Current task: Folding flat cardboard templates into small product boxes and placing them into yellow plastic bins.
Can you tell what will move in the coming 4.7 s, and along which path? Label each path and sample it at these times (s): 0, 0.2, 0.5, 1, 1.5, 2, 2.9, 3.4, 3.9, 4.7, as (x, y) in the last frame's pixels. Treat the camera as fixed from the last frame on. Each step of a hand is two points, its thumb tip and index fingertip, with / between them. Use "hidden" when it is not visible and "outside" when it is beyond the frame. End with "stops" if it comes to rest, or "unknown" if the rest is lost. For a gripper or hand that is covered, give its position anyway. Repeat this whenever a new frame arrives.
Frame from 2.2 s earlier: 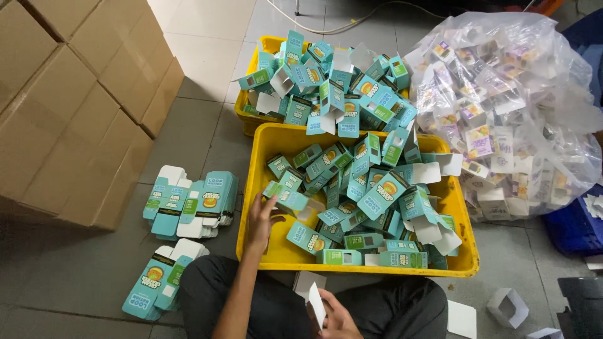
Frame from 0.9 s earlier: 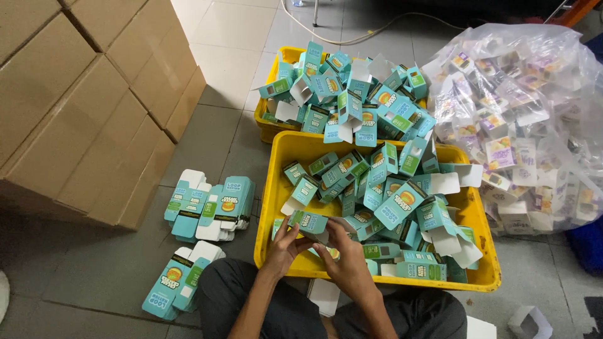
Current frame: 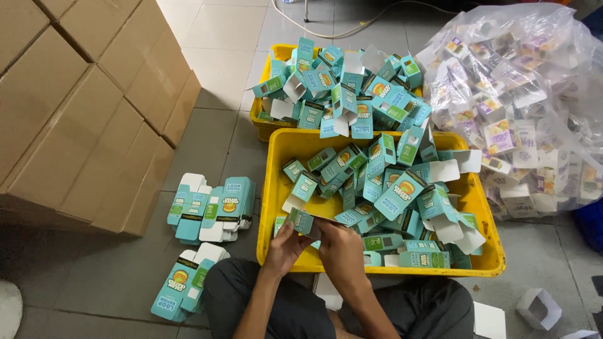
teal product box: (303, 223) (304, 220) (309, 226) (321, 235) (324, 237) (326, 235) (304, 221) (320, 230) (325, 233) (355, 228)
left hand: (292, 225)/(304, 213) (292, 224)/(302, 210) (291, 229)/(298, 211) (300, 246)/(299, 214) (306, 248)/(302, 216) (307, 245)/(302, 214) (282, 220)/(299, 215) (296, 232)/(304, 212) (307, 239)/(305, 216) (312, 236)/(309, 209)
right hand: (325, 238)/(317, 220) (322, 240)/(315, 227) (313, 249)/(321, 228) (311, 256)/(315, 245) (312, 257)/(321, 243) (312, 255)/(323, 239) (298, 266)/(311, 231) (302, 254)/(316, 238) (319, 247)/(322, 239) (336, 236)/(341, 226)

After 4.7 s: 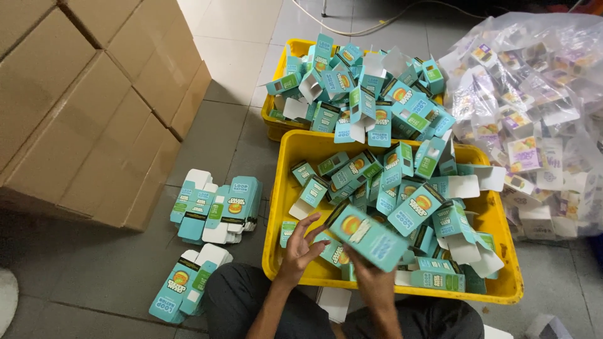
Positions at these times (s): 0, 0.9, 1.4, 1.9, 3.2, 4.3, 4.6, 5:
teal product box: (363, 235) (393, 91) stops
teal product box: (330, 250) (330, 250) (330, 250) (346, 254) (319, 237) (347, 265) (366, 292) (366, 299)
white cardboard insert: hidden (331, 298) (335, 300) (351, 311) (315, 332) (390, 291) (398, 301) hidden
left hand: (323, 248)/(320, 218) (312, 232)/(314, 233) (322, 257)/(331, 227) (325, 247)/(333, 238) (308, 256)/(321, 235) (338, 284)/(331, 249) (361, 318)/(355, 278) (376, 313)/(359, 280)
right hand: (349, 250)/(354, 239) (343, 316)/(349, 318) (342, 309)/(356, 302) (363, 312)/(358, 304) (337, 315)/(320, 313) (399, 312)/(400, 291) (391, 314)/(394, 292) (375, 318)/(379, 296)

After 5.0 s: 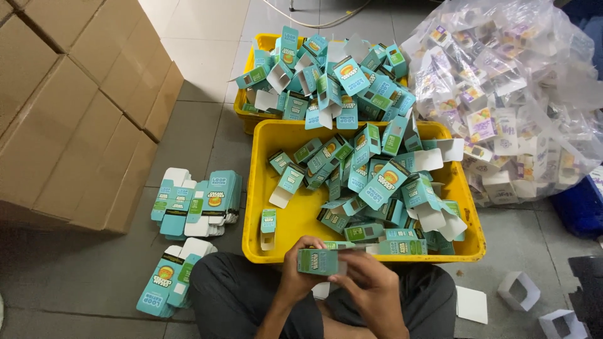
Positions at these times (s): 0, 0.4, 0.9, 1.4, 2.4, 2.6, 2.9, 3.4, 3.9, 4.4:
teal product box: (320, 262) (316, 258) (321, 258) (328, 260) (319, 232) (323, 237) (325, 238) (331, 245) (322, 230) (317, 232)
left hand: (338, 278)/(321, 250) (333, 269)/(312, 245) (328, 264)/(313, 247) (329, 275)/(313, 251) (317, 248)/(308, 222) (317, 249)/(312, 224) (314, 248)/(311, 225) (315, 250)/(315, 230) (315, 247)/(308, 217) (312, 248)/(308, 220)
right hand: (332, 280)/(336, 260) (333, 275)/(332, 252) (343, 271)/(337, 261) (351, 272)/(350, 265) (323, 271)/(329, 241) (313, 265)/(318, 255) (313, 256)/(315, 245) (315, 269)/(314, 247) (318, 256)/(324, 233) (311, 246)/(314, 245)

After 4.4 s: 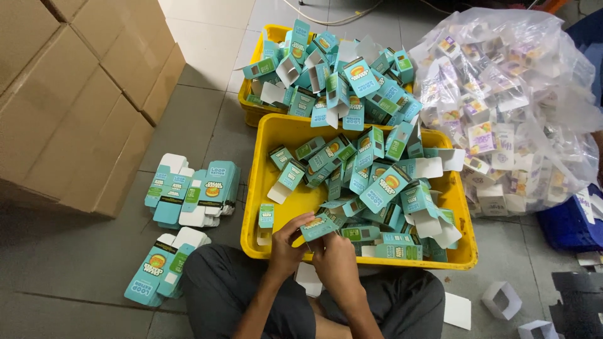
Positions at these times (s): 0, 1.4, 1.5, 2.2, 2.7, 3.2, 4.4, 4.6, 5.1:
teal product box: (318, 229) (335, 61) stops
teal product box: (347, 206) (347, 206) (347, 206) (347, 206) (340, 197) (310, 209) (296, 214) stops
white cardboard insert: hidden (310, 277) (310, 277) (313, 277) (315, 276) (318, 274) (314, 300) (296, 301) (301, 290)
left hand: (316, 244)/(315, 217) (317, 235)/(303, 210) (316, 235)/(311, 218) (345, 219)/(335, 201) (337, 205)/(333, 196) (302, 228)/(306, 212) (285, 219)/(290, 207) stops
right hand: (317, 243)/(319, 242) (314, 173)/(310, 160) (315, 229)/(312, 221) (317, 288)/(332, 268) (326, 281)/(330, 277) (332, 280)/(334, 273) (324, 319)/(310, 276) (300, 320)/(295, 278) (297, 308)/(302, 278)

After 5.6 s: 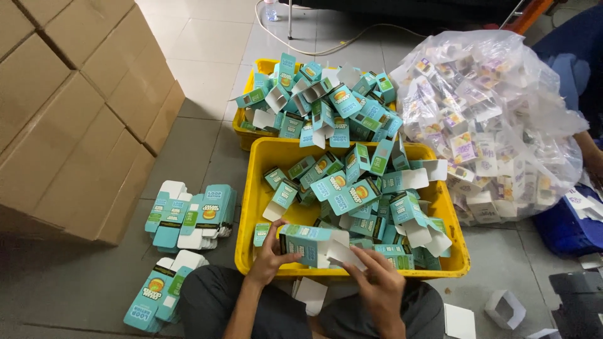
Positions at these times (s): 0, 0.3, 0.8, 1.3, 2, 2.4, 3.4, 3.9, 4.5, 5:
teal product box: (306, 245) (307, 248) (318, 255) (314, 261) (319, 264) (320, 261) (322, 253) (323, 254) (323, 253) (319, 256)
white cardboard insert: (345, 254) (344, 257) (345, 261) (335, 270) hidden hidden (356, 265) (357, 264) (358, 263) (351, 262)
left hand: (299, 260)/(288, 222) (304, 265)/(290, 227) (312, 274)/(300, 238) (314, 277)/(315, 253) (309, 269)/(315, 249) (313, 268)/(314, 248) (307, 264)/(311, 241) (302, 266)/(313, 243) (304, 266)/(312, 243) (311, 265)/(313, 245)
right hand: (345, 269)/(354, 248) (340, 270)/(353, 247) (345, 281)/(350, 248) (336, 276)/(328, 269) (336, 278)/(339, 274) (341, 268)/(345, 262) (354, 268)/(357, 259) (353, 265)/(358, 254) (358, 264)/(359, 261) (352, 264)/(354, 259)

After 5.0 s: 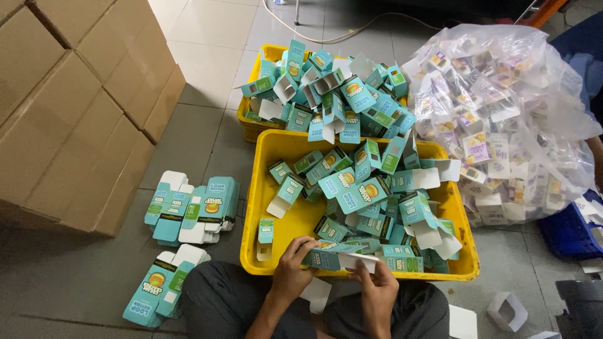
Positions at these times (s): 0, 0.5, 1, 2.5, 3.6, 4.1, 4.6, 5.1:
white cardboard insert: (359, 263) (354, 264) (357, 267) hidden (315, 256) stops
right hand: (360, 265)/(362, 260) (361, 271)/(360, 257) (357, 269)/(358, 262) (335, 270)/(339, 269) (330, 267)/(328, 252) (332, 268)/(330, 249) (335, 270)/(334, 251) (331, 264)/(334, 252)

